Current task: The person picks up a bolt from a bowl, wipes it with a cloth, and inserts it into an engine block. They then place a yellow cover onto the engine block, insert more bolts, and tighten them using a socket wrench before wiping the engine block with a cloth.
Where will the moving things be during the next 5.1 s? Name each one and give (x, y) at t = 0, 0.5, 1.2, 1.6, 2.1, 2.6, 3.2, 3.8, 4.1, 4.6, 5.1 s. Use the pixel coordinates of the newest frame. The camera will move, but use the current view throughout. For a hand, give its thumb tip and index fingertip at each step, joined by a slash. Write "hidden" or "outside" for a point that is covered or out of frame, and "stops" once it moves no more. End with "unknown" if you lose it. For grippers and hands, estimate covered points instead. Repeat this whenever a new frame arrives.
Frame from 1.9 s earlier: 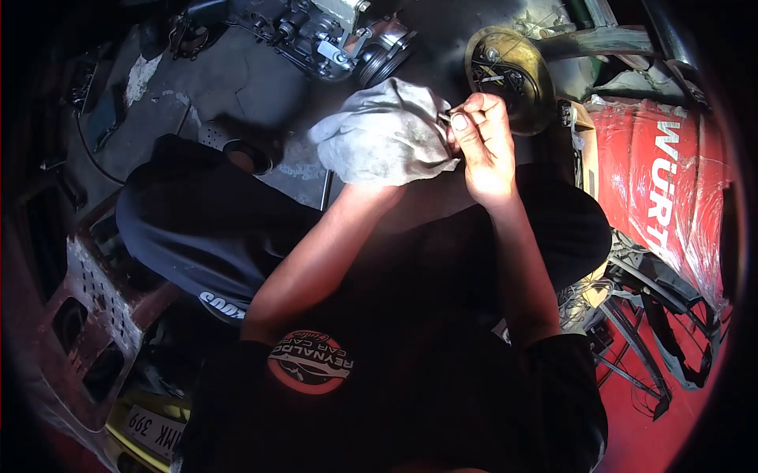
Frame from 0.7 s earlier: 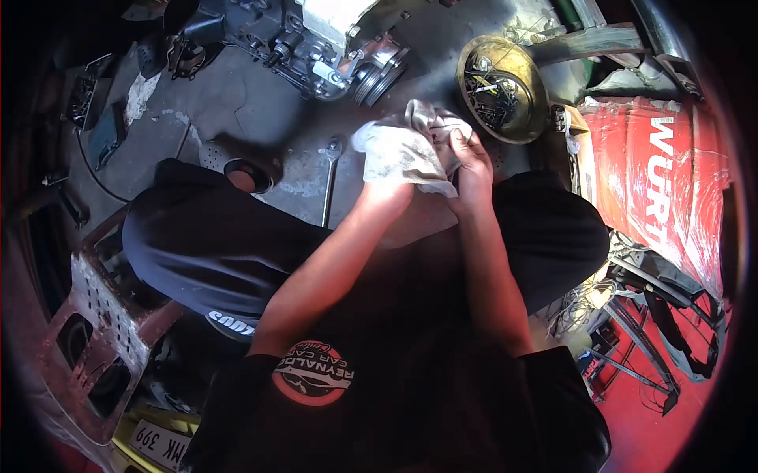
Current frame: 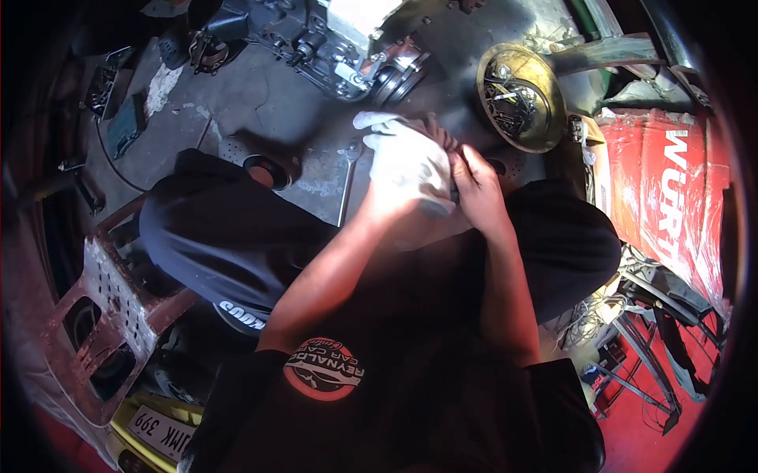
stained white cloth: (411, 160) (415, 176) (422, 186) (422, 169) (403, 163) (401, 163) (401, 136) (391, 174) (398, 189) (403, 188) (403, 193)
small metal bolt: hidden hidden hidden hidden hidden hidden (418, 147) (332, 71) (339, 62) stops
left hand: (441, 159)/(444, 140) (436, 177)/(437, 163) (449, 199)/(449, 179) (451, 193)/(451, 175) (437, 174)/(438, 159) (435, 178)/(434, 155) (413, 154)/(413, 140) (327, 74)/(331, 74) (333, 65)/(336, 66) stops
right hand: (450, 157)/(447, 149) (456, 177)/(451, 165) (461, 192)/(449, 179) (473, 178)/(463, 163) (440, 176)/(439, 172) (437, 171)/(431, 159) (445, 147)/(432, 144) (407, 164)/(403, 170) (412, 173)/(411, 179) stops

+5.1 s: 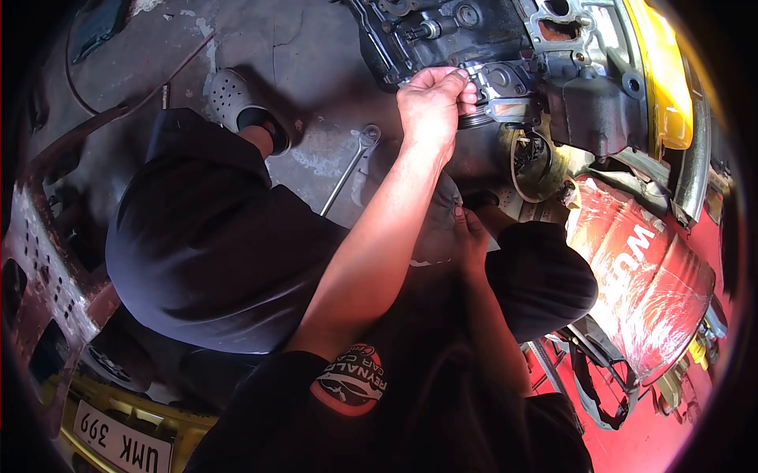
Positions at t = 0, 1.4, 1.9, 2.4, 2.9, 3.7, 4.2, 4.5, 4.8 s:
left hand: (464, 72)/(461, 74) (460, 70)/(459, 73) (460, 69)/(460, 72) (459, 71)/(459, 72) (458, 72)/(457, 72) (488, 73)/(482, 48) (525, 124)/(522, 81) (484, 64)/(480, 49) (505, 45)/(513, 44)
right hand: (456, 210)/(448, 210) (451, 202)/(446, 205) (450, 202)/(444, 206) (445, 211)/(448, 207) (444, 217)/(446, 208) (442, 220)/(444, 227) (431, 224)/(432, 213) (426, 223)/(430, 217) (426, 222)/(435, 213)

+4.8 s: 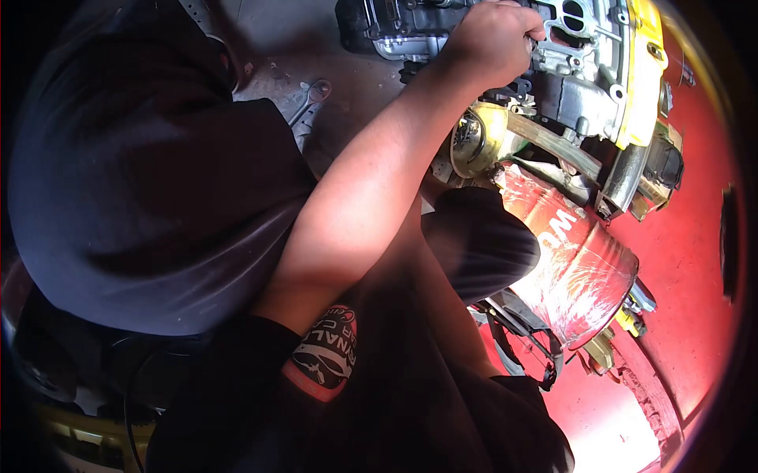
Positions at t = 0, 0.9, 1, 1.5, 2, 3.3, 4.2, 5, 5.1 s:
stained white cloth: hidden hidden hidden hidden hidden hidden (583, 254) (554, 221) (552, 217)
left hand: (526, 33)/(533, 35) (532, 40)/(548, 43) (532, 36)/(552, 43) (525, 45)/(549, 45) (527, 44)/(545, 41) (529, 43)/(540, 39) (442, 156)/(446, 146) (340, 120)/(330, 110) (325, 121)/(314, 112)
right hand: (379, 179)/(386, 171) (375, 205)/(377, 209) (371, 216)/(373, 219) (375, 233)/(379, 235) (383, 210)/(386, 209) (375, 191)/(382, 183) (460, 170)/(456, 153) (571, 239)/(561, 232) (568, 234)/(560, 227)

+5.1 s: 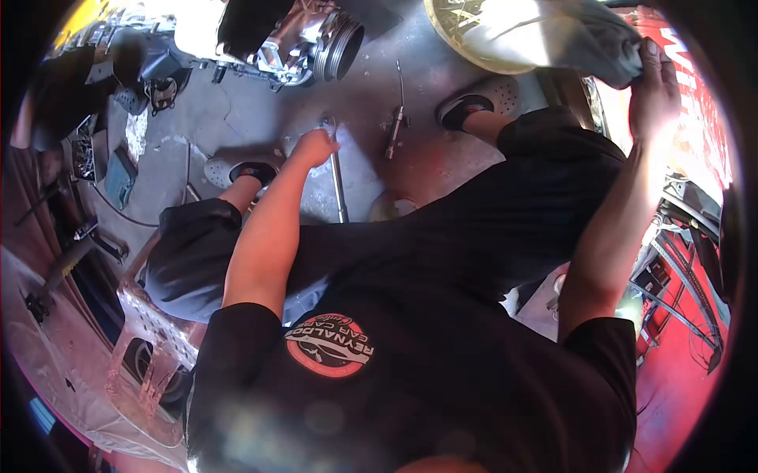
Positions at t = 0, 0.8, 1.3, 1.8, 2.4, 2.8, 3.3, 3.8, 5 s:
stained white cloth: (563, 38) (504, 29) (483, 30) (480, 32) (444, 41) stops
chrome ratchet wrench: (339, 183) (339, 183) (339, 183) (339, 183) (339, 183) (339, 183) (339, 183) (339, 183) (290, 142)
socket with extension bar: (394, 132) (394, 132) (394, 132) (385, 157) hidden hidden hidden hidden (156, 30)
left hand: (338, 144)/(328, 145) (350, 149)/(342, 144) (393, 153)/(396, 152) (391, 140)/(389, 141) (96, 68)/(90, 72) (108, 43)/(118, 50) (116, 38)/(123, 38) (112, 33)/(120, 26) (311, 160)/(317, 164)
right hand: (647, 44)/(634, 43) (552, 11)/(555, 17) (505, 50)/(510, 54) (498, 37)/(495, 33) (370, 143)/(375, 141) (394, 118)/(409, 125) (311, 48)/(323, 65) unknown

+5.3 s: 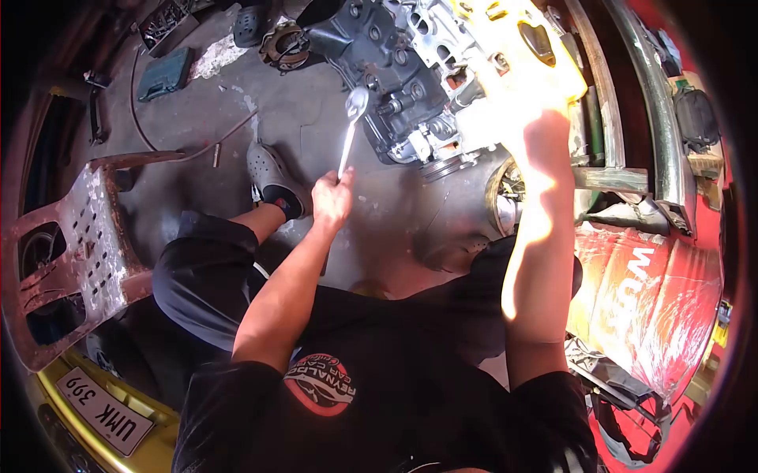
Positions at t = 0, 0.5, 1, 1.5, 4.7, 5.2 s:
chrome ratchet wrench: (347, 148) (417, 35) (409, 19) (418, 51) hidden (430, 65)
left hand: (350, 169)/(343, 186) (381, 58)/(333, 69) (361, 28)/(336, 15) (384, 72)/(353, 62) unknown
right hand: (483, 65)/(505, 64) (476, 59)/(499, 70) (487, 57)/(518, 28) (489, 57)/(511, 26) unknown

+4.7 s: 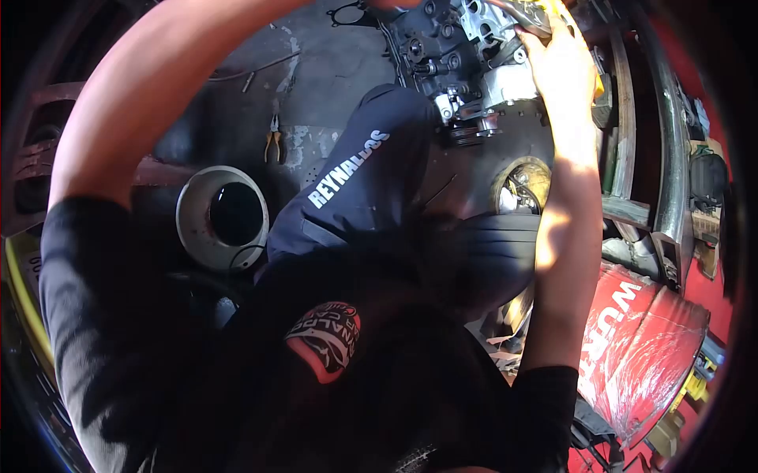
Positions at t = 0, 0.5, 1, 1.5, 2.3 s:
chrome ratchet wrench: hidden (475, 11) (302, 113) (302, 127) hidden

